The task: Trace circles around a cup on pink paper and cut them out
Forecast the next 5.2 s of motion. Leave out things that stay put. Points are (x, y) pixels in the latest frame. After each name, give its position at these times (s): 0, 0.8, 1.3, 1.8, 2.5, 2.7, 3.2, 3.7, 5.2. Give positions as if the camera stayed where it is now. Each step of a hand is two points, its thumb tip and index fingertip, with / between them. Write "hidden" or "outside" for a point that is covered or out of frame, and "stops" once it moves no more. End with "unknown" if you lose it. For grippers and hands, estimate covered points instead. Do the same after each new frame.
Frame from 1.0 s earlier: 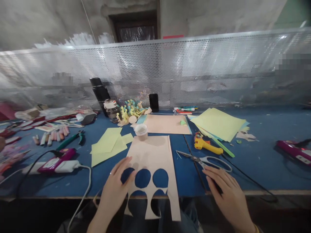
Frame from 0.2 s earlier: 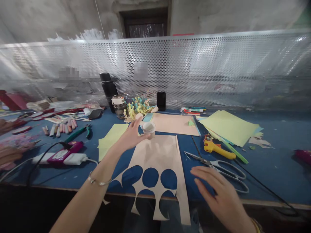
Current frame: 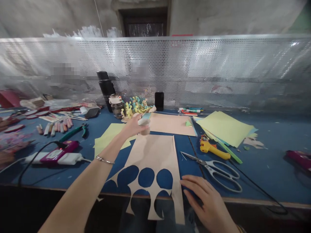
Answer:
small translucent plastic cup: (144, 125) (126, 122) stops
pink paper sheet with circular holes: (152, 164) (152, 164) (152, 165) (152, 164) (154, 163) (156, 159) (156, 159) (156, 159) (158, 134)
silver metal scissors: (205, 164) (205, 164) (205, 164) (204, 162) (211, 157) (206, 155) (217, 159) (226, 166) (189, 127)
thin pale paper scrap: (184, 157) (184, 157) (184, 157) (184, 157) (184, 157) (184, 157) (182, 167) hidden hidden
left hand: (147, 125)/(142, 113) (136, 147)/(131, 139) (138, 151)/(136, 142) (139, 150)/(136, 138) (142, 145)/(137, 137) (169, 141)/(168, 137) (183, 157)/(183, 163) outside unknown
right hand: (188, 191)/(180, 182) (226, 178)/(220, 165) (224, 176)/(217, 167) (225, 173)/(215, 165) (224, 167)/(224, 162) (218, 164)/(219, 158) (222, 174)/(231, 163) (229, 181)/(241, 173) (179, 129)/(185, 127)

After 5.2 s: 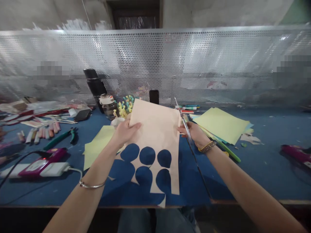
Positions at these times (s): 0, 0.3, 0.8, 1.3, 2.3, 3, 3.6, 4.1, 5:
pink paper sheet with circular holes: (152, 138) (157, 130) (157, 129) (162, 124) (145, 122) (138, 115) (142, 118) (143, 116) (144, 116)
silver metal scissors: (186, 127) (189, 125) (189, 125) (195, 122) (185, 123) (167, 139) (171, 136) stops
right hand: (175, 130)/(181, 128) (179, 130)/(185, 128) (180, 129)/(187, 126) (184, 127)/(190, 126) (179, 131)/(178, 133) (167, 142)/(161, 155) (170, 140)/(162, 151) (168, 141)/(165, 153) (167, 141)/(166, 154)

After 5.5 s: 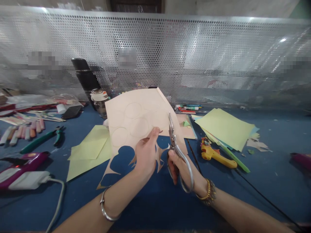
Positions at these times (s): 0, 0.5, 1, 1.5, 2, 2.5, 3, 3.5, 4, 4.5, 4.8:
pink paper sheet with circular holes: (139, 125) (138, 122) (135, 121) (134, 121) (136, 122) (138, 122) (139, 120) (139, 114) (139, 111) (140, 107) (140, 113)
left hand: (158, 128)/(161, 132) (152, 129)/(155, 132) (148, 129)/(151, 134) (148, 130)/(151, 135) (151, 132)/(155, 138) (154, 136)/(156, 142) (150, 134)/(152, 140) (145, 131)/(143, 140) (141, 129)/(137, 137) (143, 127)/(142, 126) (144, 128)/(143, 128)
right hand: (169, 149)/(170, 165) (165, 153)/(167, 164) (164, 153)/(168, 161) (166, 154)/(171, 163) (172, 152)/(169, 165) (173, 150)/(172, 161) (172, 151)/(176, 161) (172, 151)/(177, 159) (173, 153)/(182, 159) (172, 154)/(182, 158) (171, 155)/(182, 158)

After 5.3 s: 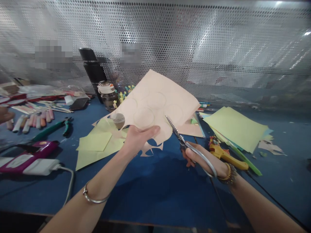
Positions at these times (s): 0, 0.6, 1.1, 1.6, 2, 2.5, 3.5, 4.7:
pink paper sheet with circular holes: (153, 107) (154, 106) (156, 108) (164, 112) (165, 116) (165, 121) (166, 124) (167, 125)
silver metal scissors: (181, 138) (181, 140) (182, 138) (186, 133) (175, 139) (176, 139) (179, 140) (175, 141)
left hand: (160, 128)/(157, 124) (158, 129)/(156, 123) (154, 124)/(153, 125) (157, 123)/(158, 136) (162, 127)/(162, 123) (164, 133)/(163, 137) (160, 131)/(154, 138) (160, 127)/(153, 121)
right hand: (185, 150)/(188, 158) (184, 152)/(191, 157) (184, 151)/(192, 157) (187, 137)/(189, 153) (175, 149)/(181, 160) (180, 150)/(183, 160) (182, 151)/(188, 160) (178, 151)/(183, 162)

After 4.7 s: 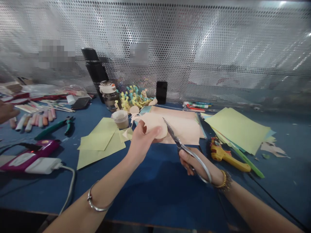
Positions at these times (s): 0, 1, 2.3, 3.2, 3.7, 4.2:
right hand: (179, 152)/(184, 163) (178, 155)/(181, 161) (181, 153)/(184, 164) (183, 155)/(184, 160) (184, 153)/(185, 160) (180, 156)/(178, 162)

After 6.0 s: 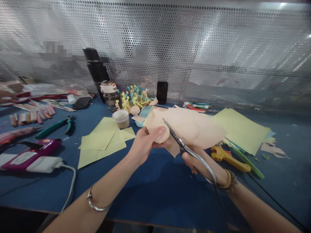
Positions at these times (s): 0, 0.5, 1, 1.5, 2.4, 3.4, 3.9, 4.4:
left hand: (165, 129)/(165, 131) (162, 127)/(162, 124) (164, 130)/(164, 127) (160, 133)/(162, 125) (161, 126)/(160, 125) (164, 130)/(162, 131) (164, 130)/(161, 132) (163, 129)/(159, 133)

